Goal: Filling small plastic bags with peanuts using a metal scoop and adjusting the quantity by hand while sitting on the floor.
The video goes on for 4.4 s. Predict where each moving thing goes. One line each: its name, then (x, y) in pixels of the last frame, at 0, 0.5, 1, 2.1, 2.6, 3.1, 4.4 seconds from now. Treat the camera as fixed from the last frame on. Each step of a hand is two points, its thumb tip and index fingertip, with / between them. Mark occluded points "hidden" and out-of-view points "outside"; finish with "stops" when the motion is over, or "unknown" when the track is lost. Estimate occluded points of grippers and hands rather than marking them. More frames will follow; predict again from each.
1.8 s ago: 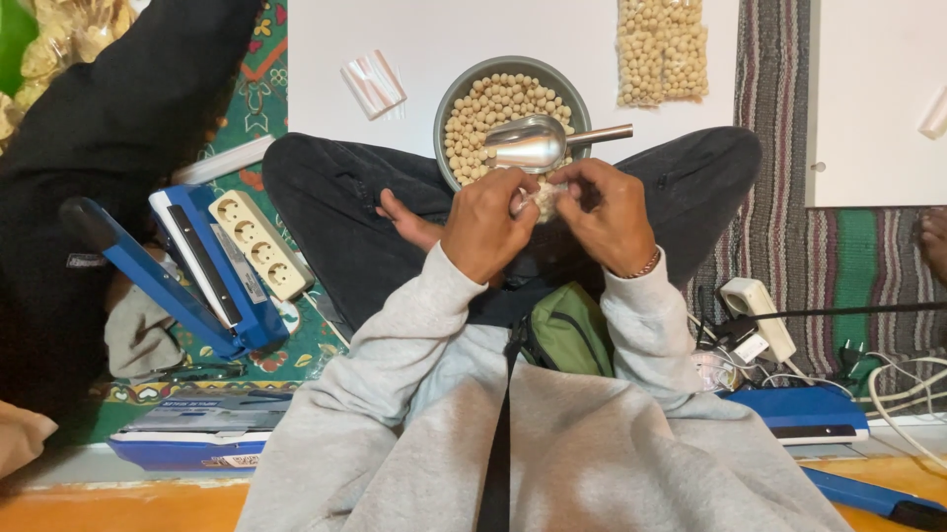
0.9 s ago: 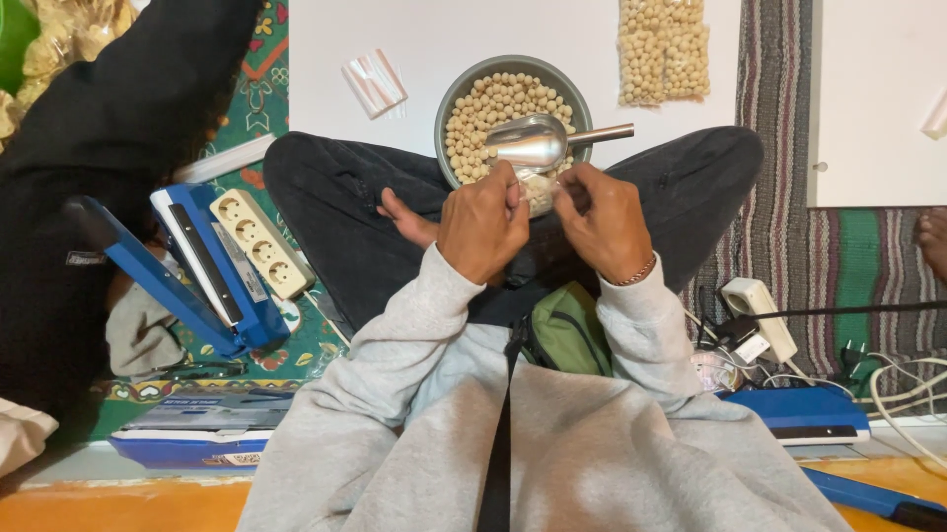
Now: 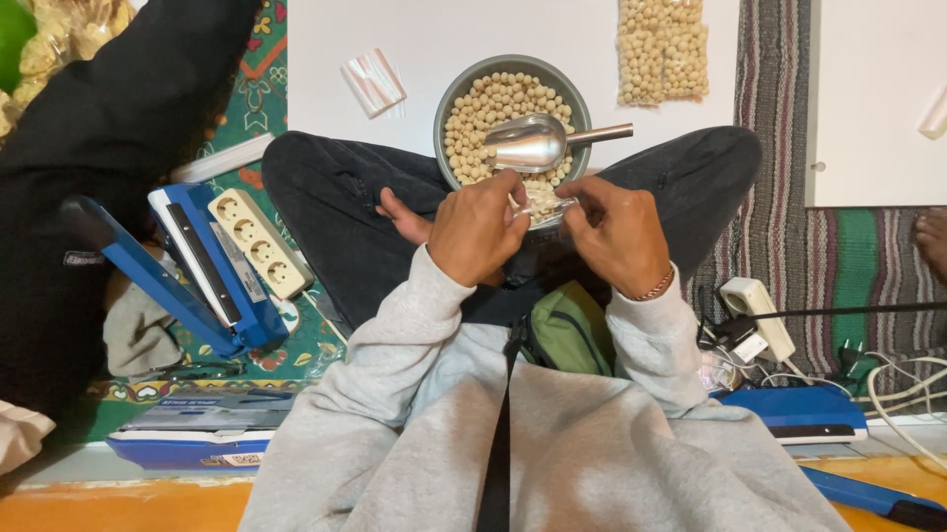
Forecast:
small clear bag of peanuts: (542, 205) (552, 214) (547, 219) (528, 203) (513, 207) (527, 208) (527, 195)
left hand: (520, 218)/(513, 207) (553, 236)/(556, 196) (525, 196)/(541, 205) (515, 180)/(516, 164) (460, 155)/(428, 127) (507, 191)/(480, 142) (507, 174)/(504, 152)
right hand: (574, 210)/(560, 200) (586, 201)/(560, 185) (602, 183)/(582, 157) (547, 196)/(557, 149) (534, 205)/(551, 150) (563, 172)/(583, 132) (517, 229)/(531, 161)

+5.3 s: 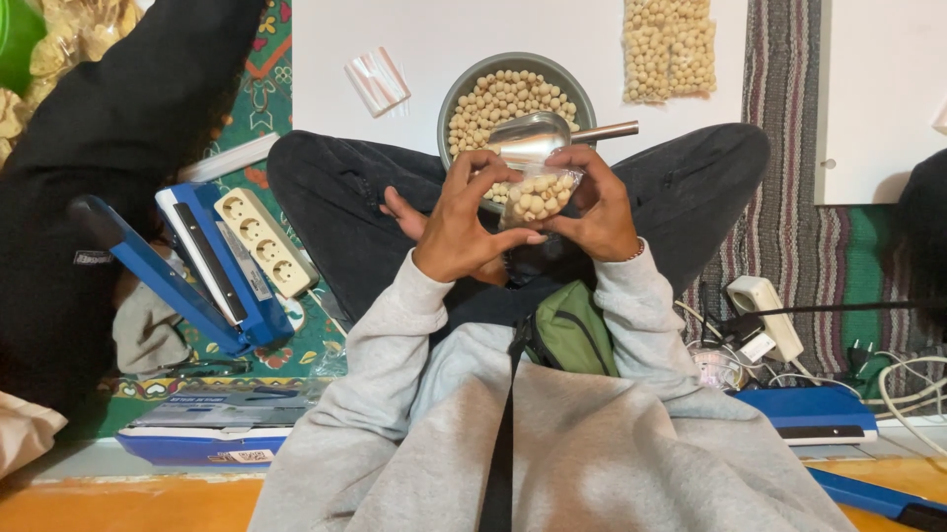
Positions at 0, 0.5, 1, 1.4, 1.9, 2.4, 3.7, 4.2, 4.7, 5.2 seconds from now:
small clear bag of peanuts: (539, 195) (529, 185) (519, 177) (518, 182) (514, 179) (513, 175) (520, 177) stops
left hand: (541, 238)/(521, 180) (535, 203)/(514, 171) (532, 186)/(516, 162) (536, 203)/(523, 146) (535, 202)/(515, 145) (527, 185)/(508, 137) (525, 178)/(519, 148) (526, 175)/(518, 144) (516, 168)/(514, 146) (523, 178)/(513, 148)
right hand: (528, 221)/(550, 163) (521, 224)/(535, 150) (515, 209)/(526, 164) (515, 212)/(524, 177) (519, 214)/(530, 167) (512, 214)/(517, 179) (523, 198)/(525, 175) (523, 198)/(526, 178) (518, 203)/(526, 172) (518, 210)/(544, 139)

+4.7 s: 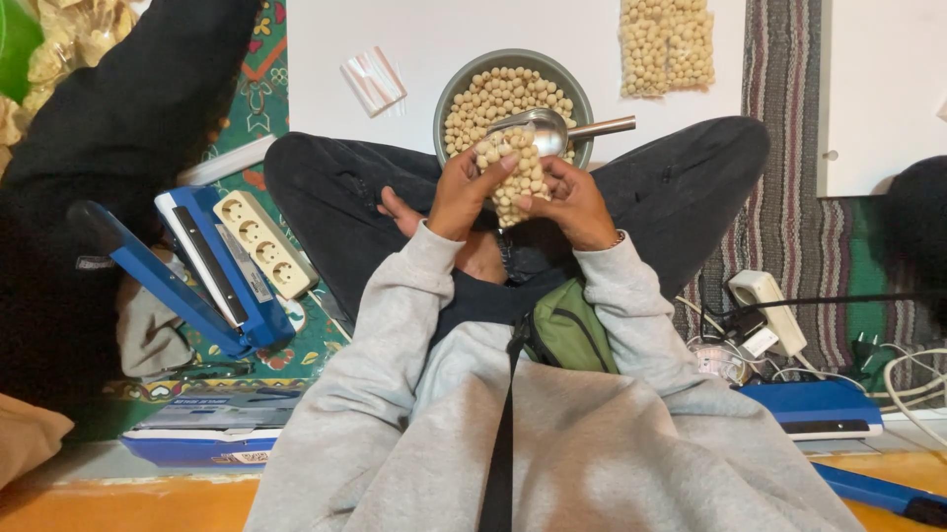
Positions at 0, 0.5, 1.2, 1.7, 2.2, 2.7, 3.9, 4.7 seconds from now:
small clear bag of peanuts: (512, 171) (516, 168) (517, 160) (519, 160) (517, 162) (520, 159) (532, 132) (619, 30)
left hand: (511, 164)/(509, 142) (518, 174)/(509, 145) (521, 169)/(513, 151) (524, 188)/(514, 156) (518, 187)/(515, 148) (523, 187)/(521, 155) (524, 150)/(523, 118) (395, 119)/(404, 103)
right hand: (514, 200)/(522, 169) (514, 207)/(539, 135) (518, 204)/(534, 143) (520, 205)/(537, 145) (528, 197)/(538, 144) (521, 200)/(541, 139) (539, 153)/(547, 116) outside

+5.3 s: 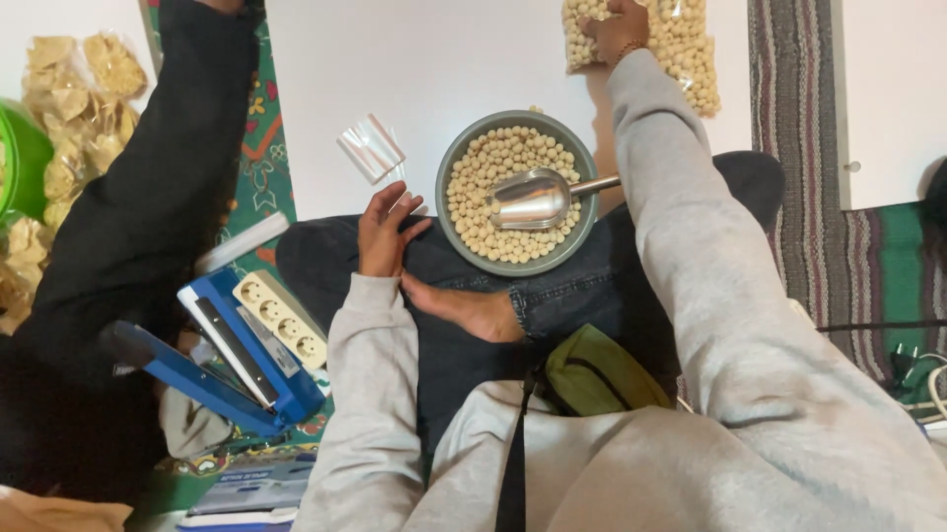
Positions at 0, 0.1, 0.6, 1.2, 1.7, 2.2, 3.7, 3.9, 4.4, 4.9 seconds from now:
empty clear plastic bag: hidden hidden hidden hidden hidden hidden (387, 200) (391, 206) (483, 310) (558, 327)
left hand: (407, 202)/(404, 186) (406, 197)/(402, 181) (417, 189)/(412, 174) (416, 190)/(413, 175) (409, 198)/(412, 193) (374, 193)/(366, 199) (391, 205)/(358, 198) (404, 211)/(378, 187) (485, 301)/(484, 301) (559, 350)/(559, 342)
right hand: (584, 21)/(608, 4) (583, 21)/outside (588, 79)/(583, 46) (594, 71)/(589, 23) (766, 76)/(811, 52) (755, 127)/(760, 139) (731, 157)/(750, 144) (738, 163)/(761, 150) (721, 206)/(712, 216) (597, 329)/(555, 270)

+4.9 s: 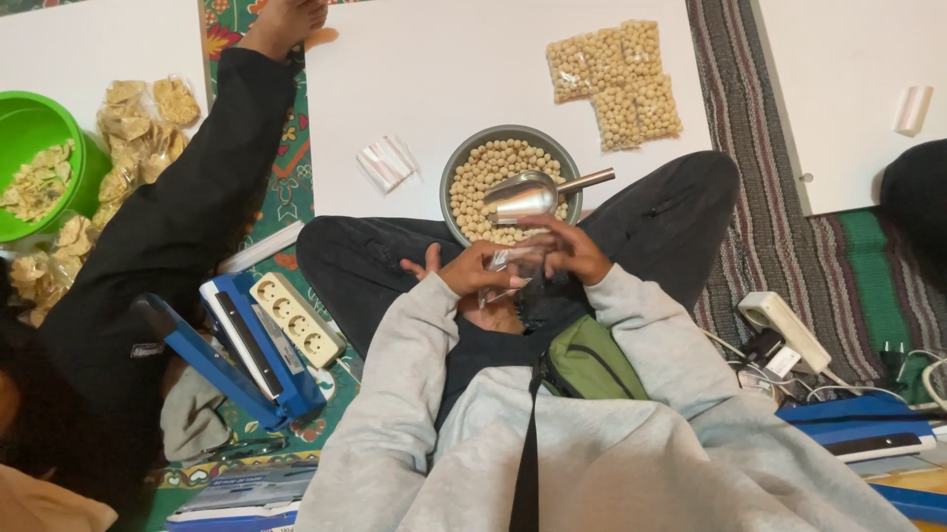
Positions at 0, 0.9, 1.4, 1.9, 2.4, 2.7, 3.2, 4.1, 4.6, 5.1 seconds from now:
empty clear plastic bag: (518, 266) (521, 212) (519, 209) (516, 210) (518, 215) (517, 214) (521, 207) (526, 197) (533, 199) (528, 209)
left hand: (518, 284)/(518, 279) (480, 216)/(465, 203) (476, 212)/(463, 201) (473, 210)/(458, 197) (474, 210)/(461, 198) (475, 211)/(460, 198) (477, 204)/(466, 192) (500, 200)/(490, 191) (558, 229)/(546, 213) (532, 220)/(531, 214)
right hand: (551, 263)/(519, 221) (567, 208)/(574, 204) (574, 204)/(571, 188) (553, 222)/(569, 185) (566, 207)/(569, 180) (551, 223)/(569, 184) (561, 210)/(572, 176) (557, 200)/(561, 193) (550, 204)/(559, 204) (542, 218)/(551, 209)

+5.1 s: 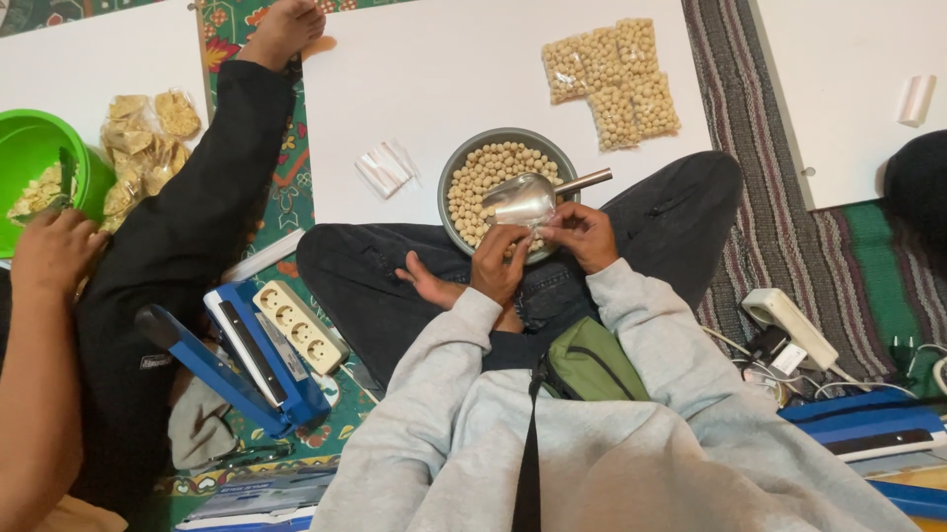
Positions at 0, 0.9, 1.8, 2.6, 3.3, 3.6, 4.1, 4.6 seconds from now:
right hand: (541, 234)/(551, 225) (553, 225)/(553, 220) (547, 231)/(546, 241) (538, 254)/(548, 250) (539, 244)/(550, 245) (546, 235)/(550, 237) (549, 229)/(551, 226) (565, 221)/(564, 213)

